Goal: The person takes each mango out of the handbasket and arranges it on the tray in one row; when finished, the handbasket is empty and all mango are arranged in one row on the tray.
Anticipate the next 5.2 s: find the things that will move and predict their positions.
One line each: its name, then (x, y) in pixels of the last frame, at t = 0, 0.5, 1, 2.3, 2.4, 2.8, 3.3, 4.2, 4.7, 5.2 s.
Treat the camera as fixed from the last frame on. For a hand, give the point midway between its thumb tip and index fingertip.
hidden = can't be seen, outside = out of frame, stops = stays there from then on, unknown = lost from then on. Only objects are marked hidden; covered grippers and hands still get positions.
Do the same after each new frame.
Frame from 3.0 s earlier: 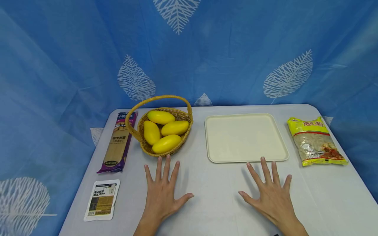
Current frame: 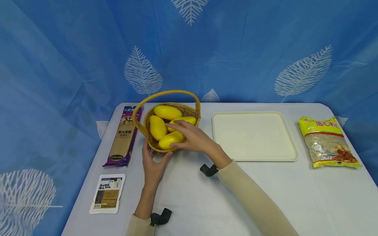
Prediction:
yellow mango: (171, 140) (171, 140) (170, 141) (169, 137) (169, 135) (169, 132) (196, 127) (232, 133) stops
right hand: (169, 136) (169, 139) (167, 143) (167, 138) (167, 137) (169, 132) (192, 127) (231, 124) (234, 124) (233, 126)

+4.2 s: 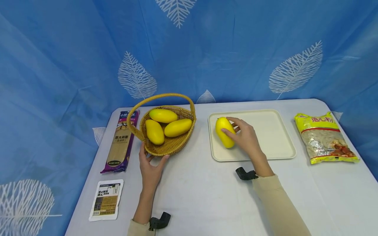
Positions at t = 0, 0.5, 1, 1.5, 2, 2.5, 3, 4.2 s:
yellow mango: (178, 127) (178, 127) (178, 127) (178, 127) (178, 127) (178, 127) (178, 127) (169, 128)
right hand: (225, 124) (229, 124) (229, 126) (228, 129) (231, 127) (209, 124) (177, 126) (167, 130)

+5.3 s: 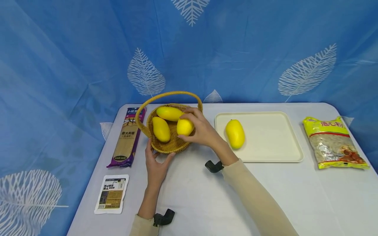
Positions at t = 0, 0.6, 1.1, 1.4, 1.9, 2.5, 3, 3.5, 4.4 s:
yellow mango: (186, 125) (203, 127) (235, 123) (249, 125) (256, 130) (253, 132) (251, 133) (253, 134) (254, 133)
right hand: (181, 128) (200, 137) (233, 133) (247, 133) (256, 136) (253, 137) (251, 136) (251, 137) (250, 133)

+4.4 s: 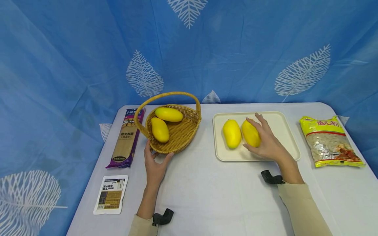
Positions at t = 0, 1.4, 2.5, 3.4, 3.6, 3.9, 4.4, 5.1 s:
yellow mango: (160, 130) (160, 130) (159, 128) (160, 127) (161, 127) (165, 127) (177, 129) (217, 122)
right hand: (248, 133) (166, 129) (155, 134) (157, 133) (159, 134) (163, 134) (175, 136) (216, 131)

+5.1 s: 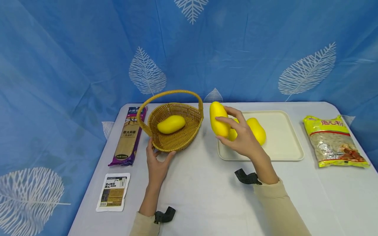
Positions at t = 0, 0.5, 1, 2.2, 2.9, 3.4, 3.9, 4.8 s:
yellow mango: (220, 120) (249, 115) (275, 119) (271, 132) stops
right hand: (218, 129) (248, 124) (273, 127) (269, 136) (275, 127) (242, 117) (194, 121) (165, 128)

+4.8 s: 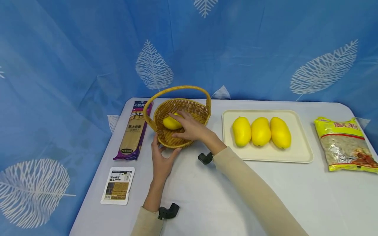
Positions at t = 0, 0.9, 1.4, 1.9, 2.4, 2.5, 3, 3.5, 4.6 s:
yellow mango: (174, 122) (178, 127) (177, 126) (184, 124) (208, 121) (216, 119) (261, 119) (283, 125) (295, 133)
right hand: (171, 125) (174, 131) (175, 131) (180, 132) (205, 132) (214, 131) (258, 128) (281, 133) (294, 142)

